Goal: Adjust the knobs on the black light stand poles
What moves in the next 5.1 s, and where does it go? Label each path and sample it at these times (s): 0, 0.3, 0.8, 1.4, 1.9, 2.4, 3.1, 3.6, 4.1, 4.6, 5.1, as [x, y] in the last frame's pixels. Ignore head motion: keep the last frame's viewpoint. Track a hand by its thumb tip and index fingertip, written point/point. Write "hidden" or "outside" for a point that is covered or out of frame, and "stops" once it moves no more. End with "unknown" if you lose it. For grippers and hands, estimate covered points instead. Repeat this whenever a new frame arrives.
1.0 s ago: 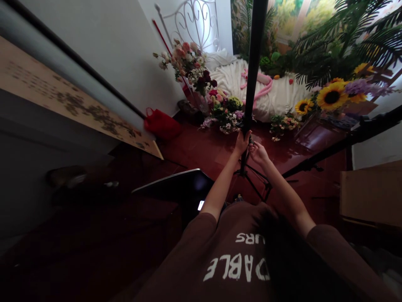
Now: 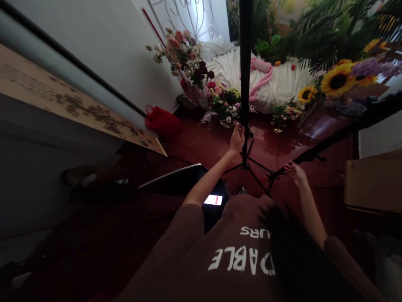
black light stand: [342, 133] [342, 133] [357, 126] [360, 126] [355, 126] [369, 122] [346, 134] [337, 138] [337, 137] [342, 135] [335, 139]
right hand: [291, 164]/[290, 163] [309, 175]/[308, 175] [334, 158]/[318, 161] [321, 159]/[323, 160] [349, 151]/[355, 141] [353, 111]/[375, 92] [317, 143]/[324, 131] [327, 161]/[333, 151] [324, 157]/[324, 154] [324, 161]/[325, 157] [302, 167]/[305, 167]

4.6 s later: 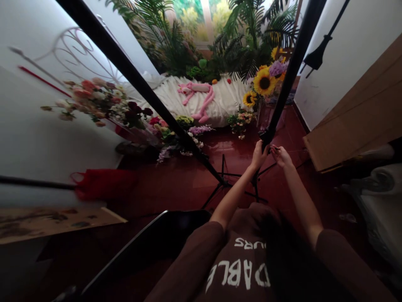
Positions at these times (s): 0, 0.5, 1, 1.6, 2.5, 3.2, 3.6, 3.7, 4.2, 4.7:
black light stand: [187, 141] [187, 141] [184, 137] [185, 136] [169, 118] stops
left hand: [267, 144]/[265, 142] [191, 154]/[189, 154] [193, 147]/[197, 150] [193, 147]/[197, 148] [171, 125]/[178, 122] [172, 126]/[180, 126] [171, 126]/[181, 127] [171, 126]/[181, 126] [173, 126]/[180, 125] [195, 149]/[184, 143]
right hand: [276, 150]/[275, 146] [263, 163]/[265, 161] [213, 157]/[209, 160] [205, 159]/[203, 157] [205, 166]/[200, 154] [198, 156]/[207, 157] [198, 157]/[209, 163] [198, 156]/[208, 161] [197, 149]/[211, 164] [215, 167]/[219, 174]

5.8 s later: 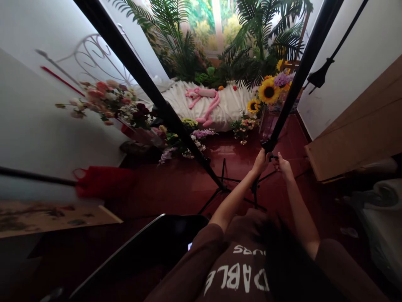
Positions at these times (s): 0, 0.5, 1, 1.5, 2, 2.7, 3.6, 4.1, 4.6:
black light stand: [274, 137] [275, 137] [275, 134] [280, 119] [279, 120] [280, 120] [281, 125] stops
left hand: [269, 153]/[269, 151] [269, 153]/[270, 150] [270, 151]/[270, 149] [279, 132]/[277, 124] [278, 133]/[277, 128] [278, 134]/[276, 129] [177, 163]/[181, 161] [192, 154]/[200, 152] [196, 152]/[199, 151]
right hand: [276, 153]/[275, 161] [274, 158]/[278, 158] [274, 160]/[275, 157] [277, 154]/[275, 156] [275, 153]/[274, 154] [276, 156]/[276, 153] [257, 168]/[257, 170] [220, 158]/[215, 162] [208, 155]/[205, 167]

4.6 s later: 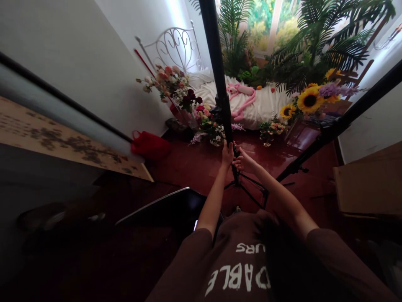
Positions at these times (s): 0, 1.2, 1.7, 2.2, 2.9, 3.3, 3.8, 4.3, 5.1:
black light stand: [226, 116] [223, 115] [229, 121] [229, 128] [229, 129] [229, 129] [229, 131] [227, 133] [227, 133]
right hand: [240, 148]/[236, 158] [214, 119]/[219, 94] [222, 133]/[217, 118] [224, 147]/[222, 131] [239, 150]/[240, 149] [235, 158]/[237, 154] [234, 153]/[237, 156] [267, 176]/[267, 176] [313, 172]/[313, 168]

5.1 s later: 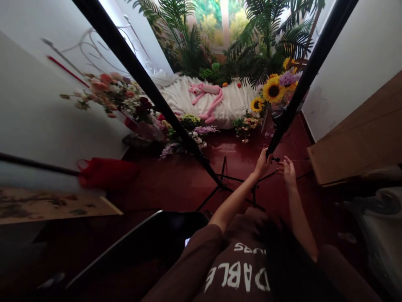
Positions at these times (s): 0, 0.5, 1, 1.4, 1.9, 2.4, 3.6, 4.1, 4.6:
black light stand: [286, 122] [283, 128] [282, 130] [283, 130] [283, 131] [281, 131] [276, 141] [277, 140] [274, 147]
left hand: [272, 154]/[271, 149] [271, 155]/[271, 152] [272, 155]/[272, 152] [272, 155]/[271, 153] [271, 155]/[271, 151] [273, 157]/[269, 149] [274, 157]/[269, 150] [274, 156]/[271, 152] [265, 162]/[264, 157]
right hand: [283, 160]/[284, 156] [281, 153]/[275, 166] [276, 157]/[274, 162] [277, 161]/[275, 158] [268, 141]/[285, 120] [269, 134]/[279, 118] [277, 162]/[280, 153] [276, 158]/[278, 158] [276, 160]/[278, 158]

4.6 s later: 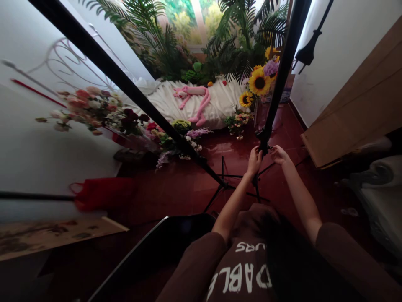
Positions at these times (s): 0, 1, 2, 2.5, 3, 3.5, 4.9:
black light stand: [185, 144] [178, 140] [175, 142] [171, 142] [152, 125] stops
left hand: [261, 151]/[259, 147] [192, 151]/[193, 150] [193, 151]/[195, 150] [190, 152]/[194, 151] [173, 136]/[181, 137] [171, 133]/[177, 133] [177, 135]/[177, 133]
right hand: [271, 147]/[273, 145] [221, 156]/[220, 159] [201, 162]/[202, 159] [194, 160]/[195, 155] [204, 169]/[199, 164] [202, 163]/[203, 158] [195, 158]/[206, 161]

